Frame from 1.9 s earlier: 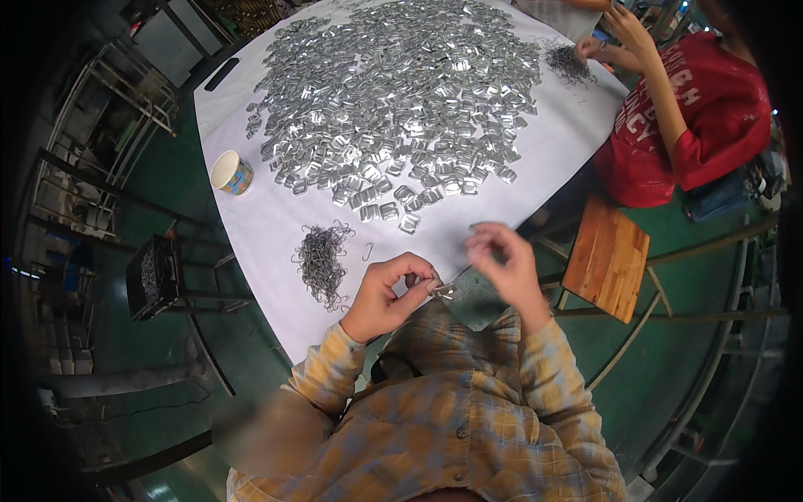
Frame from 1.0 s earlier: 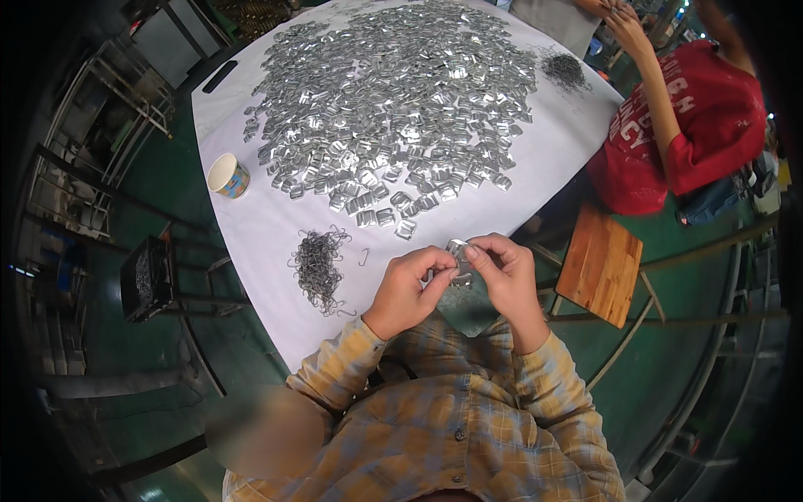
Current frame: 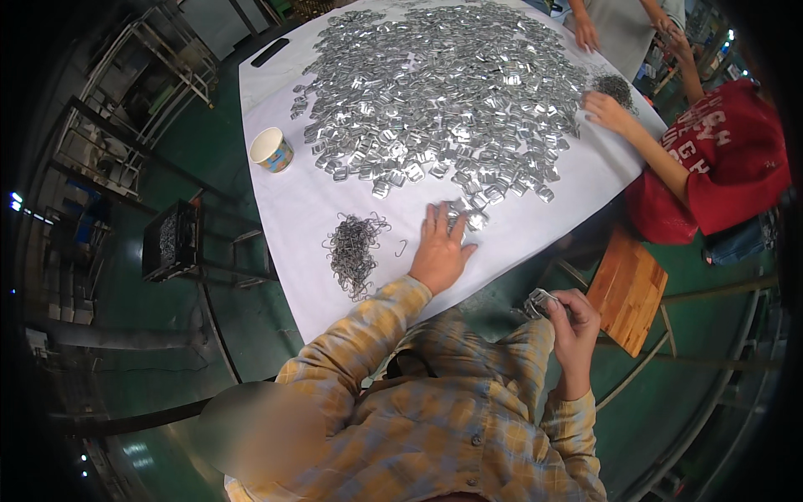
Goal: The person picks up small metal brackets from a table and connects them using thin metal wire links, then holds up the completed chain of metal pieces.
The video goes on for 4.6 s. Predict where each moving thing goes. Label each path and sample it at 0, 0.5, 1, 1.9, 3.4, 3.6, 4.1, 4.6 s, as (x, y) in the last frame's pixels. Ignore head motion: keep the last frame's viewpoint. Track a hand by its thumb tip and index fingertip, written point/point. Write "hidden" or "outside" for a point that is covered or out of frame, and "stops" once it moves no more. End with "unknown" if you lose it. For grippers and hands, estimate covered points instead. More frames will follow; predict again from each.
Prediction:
chain of metal brackets: (534, 305) (525, 310) (522, 313) (495, 317) (488, 302) (491, 302) (501, 306) (482, 306)
small silver bracket: hidden (481, 225) (481, 225) (481, 225) (493, 288) (496, 293) hidden hidden
small silver bracket: (476, 220) (458, 239) stops
thin wire link: (401, 248) (401, 248) (403, 244) (500, 303) hidden hidden hidden hidden
left hand: (472, 247)/(462, 214) (364, 233)/(364, 233) (390, 241)/(391, 238) (491, 299)/(490, 293) (482, 304)/(481, 298) (483, 309)/(482, 303) (389, 255)/(385, 254) (438, 283)/(442, 279)
right hand: (550, 301)/(549, 298) (537, 310)/(539, 308) (532, 315)/(532, 312) (510, 322)/(511, 315) (496, 294)/(499, 283) (500, 300)/(504, 289) (510, 312)/(512, 300) (499, 315)/(502, 304)

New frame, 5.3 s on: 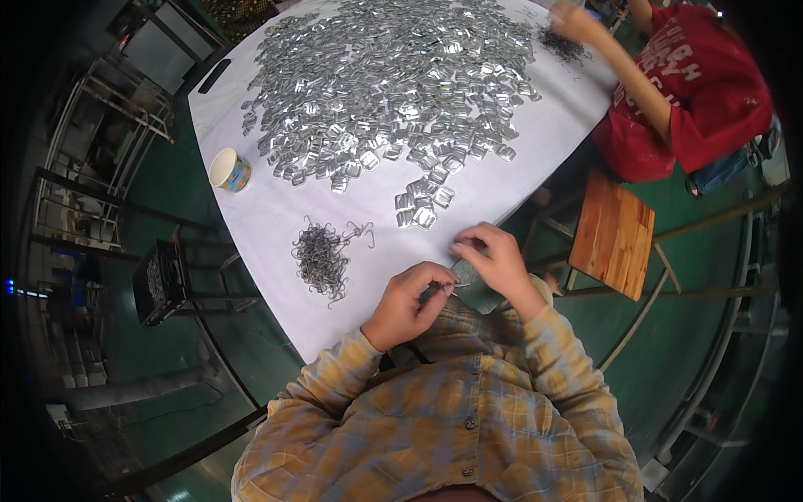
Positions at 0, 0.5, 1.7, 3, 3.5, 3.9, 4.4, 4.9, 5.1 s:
chain of metal brackets: (452, 287) (458, 295) (463, 287) (464, 284) (468, 283) (466, 287) (458, 287) (455, 287) (459, 278)
small silver bracket: (424, 217) (431, 218) (467, 278) hidden hidden hidden hidden hidden hidden
small silver bracket: (443, 196) (443, 196) (443, 196) (443, 196) (443, 196) (443, 196) (443, 196) (451, 194) (461, 215)
thin wire link: hidden hidden hidden (366, 250) (393, 249) (465, 273) hidden hidden hidden
left hand: (446, 291)/(448, 285) (451, 298)/(452, 290) (457, 294)/(457, 285) (363, 260)/(357, 257) (384, 253)/(382, 252) (466, 276)/(463, 274) (457, 282)/(455, 277) (449, 278)/(447, 273) (457, 270)/(454, 267)
right hand: (455, 249)/(459, 241) (430, 225)/(436, 220) (479, 282)/(479, 274) (485, 286)/(490, 278) (483, 285)/(486, 278) (479, 292)/(482, 283) (472, 276)/(471, 261) (448, 203)/(453, 190) (463, 218)/(460, 220)

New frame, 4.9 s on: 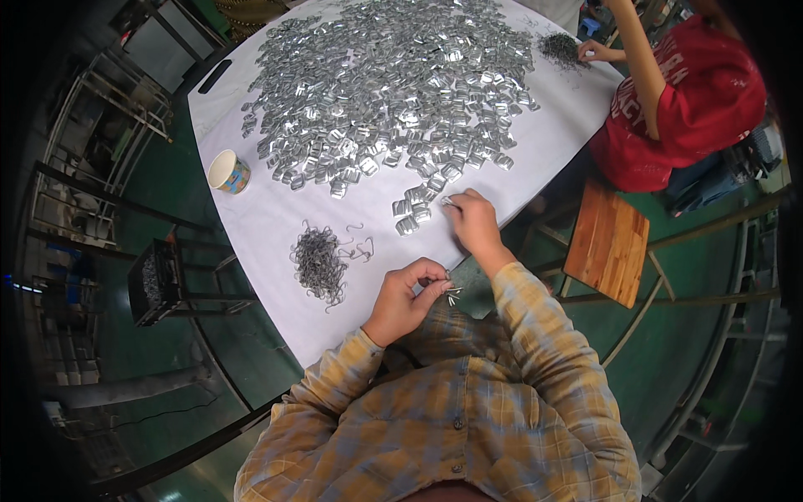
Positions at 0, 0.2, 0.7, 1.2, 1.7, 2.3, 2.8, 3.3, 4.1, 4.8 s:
chain of metal brackets: (452, 294) (456, 285) (462, 268) (464, 271) (471, 283) (469, 272) (466, 276) (468, 285) (453, 292) (453, 274)
small silver bracket: (448, 202) (458, 223) (476, 259) (480, 265) hidden hidden hidden hidden hidden hidden
small silver bracket: (422, 213) (422, 213) (422, 213) (422, 213) (422, 213) (422, 213) (422, 213) (422, 213) (421, 212) (454, 259)
left hand: (446, 285)/(444, 280) (454, 277)/(451, 274) (464, 273)/(461, 271) (463, 277)/(460, 274) (408, 249)/(407, 244) (356, 223)/(355, 223) (447, 249)/(443, 245) (463, 266)/(460, 262) (449, 289)/(446, 283) (449, 276)/(447, 270)
right hand: (445, 211)/(450, 198) (460, 226)/(457, 228) (471, 265)/(473, 257) (473, 271)/(473, 261) (479, 279)/(480, 271) (473, 275)/(475, 265) (473, 280)/(476, 270) (471, 282)/(473, 274) (424, 222)/(422, 206) (458, 265)/(458, 252)

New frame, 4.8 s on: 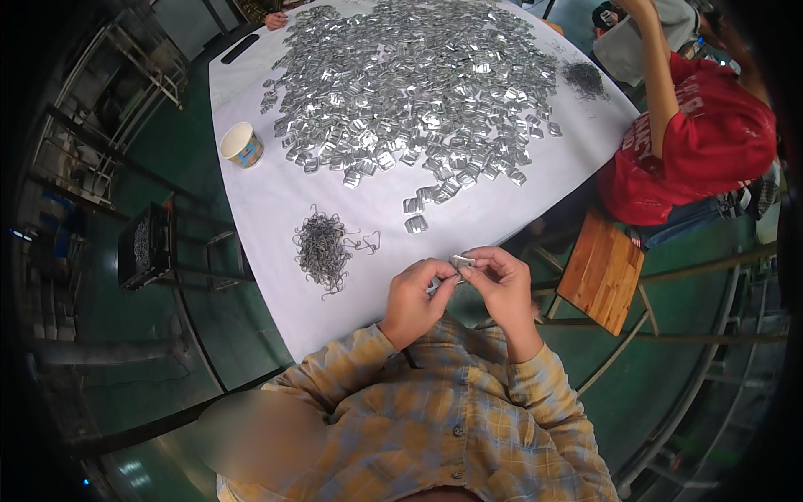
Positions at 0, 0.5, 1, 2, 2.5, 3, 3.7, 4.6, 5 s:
chain of metal brackets: (458, 277) (456, 282) (462, 281) (452, 285) (445, 291) (454, 295) (480, 287) (479, 290) (486, 293)
small silver bracket: (415, 225) (415, 225) (415, 225) (415, 225) (415, 225) (436, 230) (492, 278) hidden hidden
left hand: (454, 279)/(452, 272) (384, 249)/(386, 245) (359, 240)/(362, 237) (446, 283)/(450, 277) (436, 293)/(440, 287) (443, 296)/(446, 290) (473, 286)/(473, 278) (323, 242)/(319, 224) (304, 234)/(303, 221)
right hand: (464, 269)/(465, 256) (474, 281)/(477, 272) (477, 280)/(481, 270) (460, 286)/(462, 274) (431, 244)/(437, 230) (429, 240)/(435, 229) (484, 285)/(489, 270) (493, 294)/(498, 283) (496, 292)/(500, 284)

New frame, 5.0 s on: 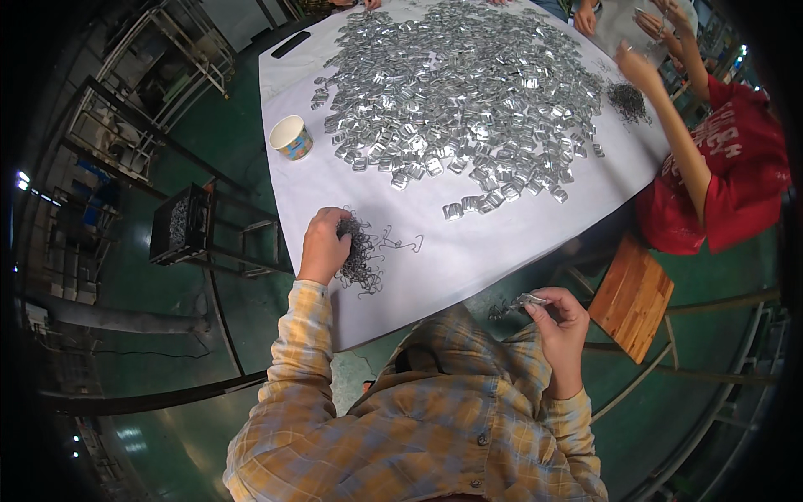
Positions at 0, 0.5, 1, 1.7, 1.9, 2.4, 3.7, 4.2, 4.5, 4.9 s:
chain of metal brackets: (519, 305) (504, 303) (514, 304) (508, 302) (507, 302) (497, 307) (502, 299) (506, 304) (509, 312) (502, 298)
left hand: (346, 231)/(347, 218) (380, 238)/(378, 241) (392, 228)/(391, 230) (388, 241)/(389, 238) (397, 245)/(396, 245) (403, 253)/(400, 251) (500, 293)/(502, 290) (499, 299)/(504, 295) (499, 310)/(507, 304) (496, 296)/(500, 289)

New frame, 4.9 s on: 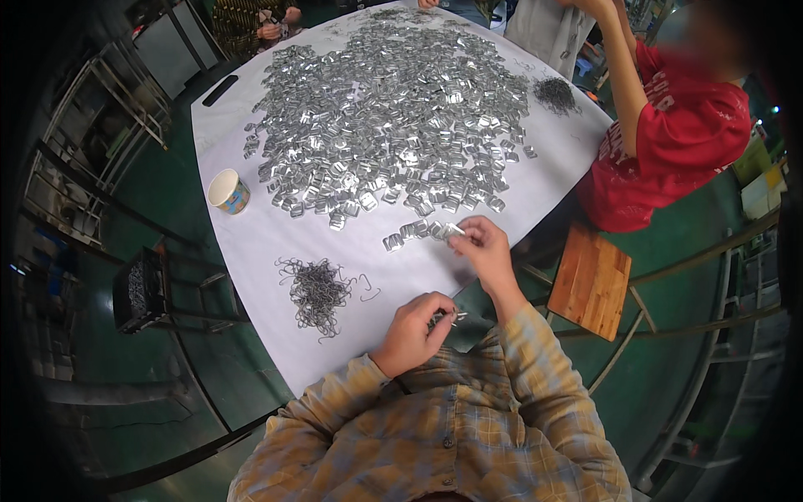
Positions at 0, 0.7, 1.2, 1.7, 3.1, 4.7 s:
chain of metal brackets: (455, 318) (468, 310) (458, 322) (459, 314) (457, 313) (486, 308)
small silver bracket: (453, 231) (475, 299) hidden hidden hidden hidden
left hand: (450, 317)/(452, 310) (463, 316)/(460, 308) (327, 280)/(325, 270) (287, 257)/(286, 260) (453, 302)/(454, 297) (472, 306)/(477, 301)
right hand: (453, 240)/(462, 232) (478, 308)/(483, 293) (483, 314)/(488, 303) (482, 313)/(487, 303) (469, 312)/(471, 300) (506, 307)/(514, 272)

